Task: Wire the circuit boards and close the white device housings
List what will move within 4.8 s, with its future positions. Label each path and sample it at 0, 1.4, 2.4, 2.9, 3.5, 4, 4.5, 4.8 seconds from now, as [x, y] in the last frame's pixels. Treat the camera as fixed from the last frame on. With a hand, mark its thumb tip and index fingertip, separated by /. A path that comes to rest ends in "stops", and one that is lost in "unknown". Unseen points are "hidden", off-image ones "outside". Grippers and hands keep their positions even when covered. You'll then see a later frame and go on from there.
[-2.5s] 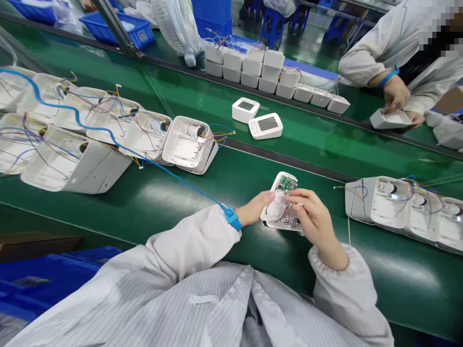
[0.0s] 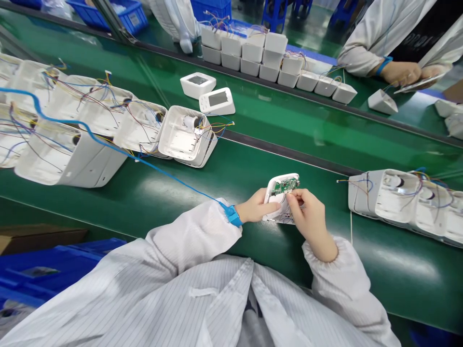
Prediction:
white display cover with circuit board: [281, 196] [290, 192] [287, 186] [290, 190] [278, 187] [278, 186] [282, 188] [285, 190]
left hand: [285, 208]/[286, 201] [287, 198]/[288, 194] [286, 209]/[293, 176] [282, 218]/[289, 176] [276, 212]/[281, 175] [276, 213]/[286, 182] [280, 212]/[291, 184] [282, 213]/[293, 186]
right hand: [288, 195]/[288, 198] [295, 193]/[313, 172] [302, 187]/[305, 178] [285, 203]/[281, 197] [283, 196]/[281, 197] [282, 198]/[280, 199] stops

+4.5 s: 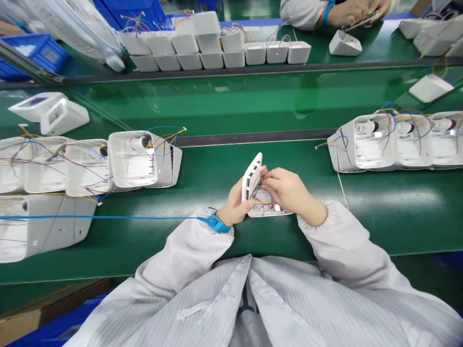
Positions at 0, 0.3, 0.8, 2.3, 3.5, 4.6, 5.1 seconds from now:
white display cover with circuit board: [252, 178] [255, 179] [253, 179] [257, 179] [276, 200] [265, 187] [269, 192]
left hand: [254, 204]/[262, 170] [257, 204]/[265, 171] [255, 203]/[258, 167] [259, 205]/[261, 167] [274, 227]/[281, 184] [257, 181]/[260, 172] [264, 189]/[265, 179]
right hand: [262, 185]/[261, 189] [263, 185]/[262, 189] [263, 184]/[262, 186] [270, 195]/[271, 199] [266, 178]/[264, 174] [271, 171]/[270, 157] [272, 173]/[271, 168]

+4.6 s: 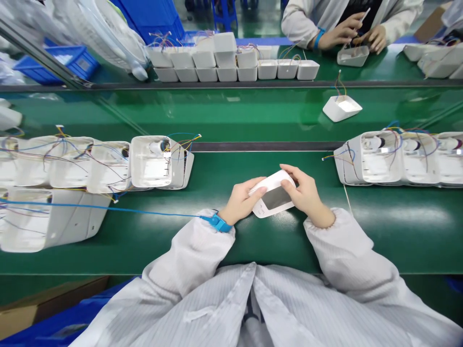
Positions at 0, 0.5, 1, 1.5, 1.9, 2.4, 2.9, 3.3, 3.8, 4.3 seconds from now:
white display cover with circuit board: [273, 195] [280, 199] [281, 203] [271, 199] [269, 194] [265, 172] [268, 190] [269, 187] [315, 140] [196, 110]
left hand: [266, 188]/[268, 180] [272, 196]/[273, 186] [274, 202]/[275, 189] [265, 189]/[269, 182] [261, 186]/[264, 179] [249, 176]/[249, 166] [272, 202]/[257, 174] [271, 196]/[256, 174] [267, 192]/[267, 177] [271, 195]/[275, 188]
right hand: [280, 180]/[279, 166] [280, 181]/[279, 176] [281, 182]/[283, 184] [282, 178]/[281, 163] [278, 178]/[275, 173] [271, 185]/[272, 174] [271, 198]/[266, 180] [270, 194]/[267, 178] [312, 152]/[301, 155] [288, 161]/[283, 161]

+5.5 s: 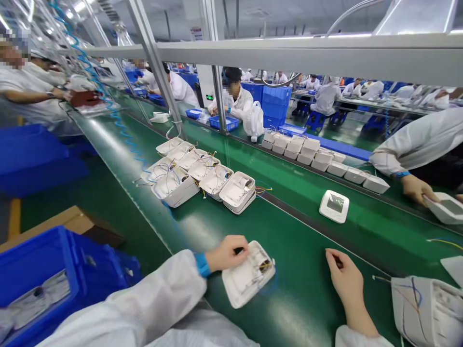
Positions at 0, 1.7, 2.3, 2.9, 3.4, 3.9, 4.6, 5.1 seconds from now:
white base housing with wires: [248, 274] [197, 207] stops
white base housing with wires: [454, 270] [454, 270] [454, 270] [454, 270] [363, 228] [301, 243] [180, 204] [187, 201]
right hand: [328, 253]/[326, 252] [331, 249]/[330, 250] [330, 249]/[329, 250] [357, 241]/[372, 234] [349, 234]/[353, 233] [326, 245]/[324, 241] [312, 243]/[311, 242] [310, 244]/[310, 243]

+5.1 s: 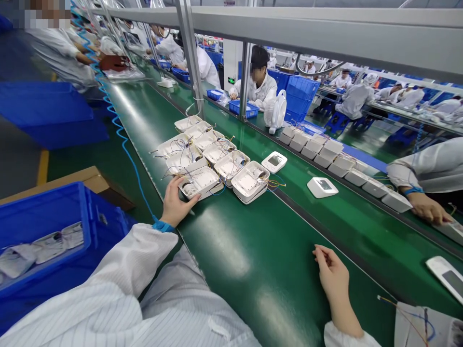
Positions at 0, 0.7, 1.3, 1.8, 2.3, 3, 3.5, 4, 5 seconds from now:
white display cover with circuit board: [447, 277] [447, 277] [447, 277] [447, 277] [395, 228] [376, 260] [433, 321] [437, 329] [329, 270]
left hand: [199, 194]/[184, 179] [201, 195]/[189, 180] [292, 341]/[300, 343] [328, 296]/[329, 304] [324, 297]/[327, 304] [316, 235]/[326, 245] [308, 240]/[313, 243] [312, 261]/[313, 252] [215, 199]/[208, 185]
right hand: [317, 249]/[315, 248] [316, 249]/[315, 248] [321, 247]/[314, 247] [334, 239]/[330, 236] [367, 231]/[370, 229] [323, 266]/[325, 251] [326, 261]/[339, 250] [325, 260]/[329, 248] [332, 261]/[332, 258]

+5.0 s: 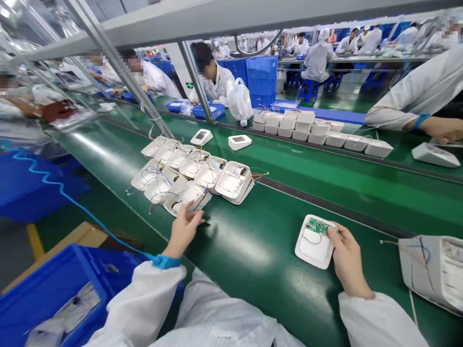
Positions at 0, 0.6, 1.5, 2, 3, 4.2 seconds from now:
white base housing with wires: [185, 197] [186, 211] [308, 274] stops
white display cover with circuit board: [317, 241] [319, 241] [322, 235] [306, 245] [289, 235] [296, 240]
left hand: [205, 212]/[194, 200] [187, 229]/[185, 227] [297, 212]/[312, 221] [304, 235]/[323, 246] [297, 250]/[308, 234] [299, 259]/[309, 239]
right hand: [328, 228]/[329, 224] [331, 227]/[330, 225] [337, 231]/[336, 215] [323, 235]/[323, 222] [338, 280]/[335, 272] [321, 250]/[320, 248]

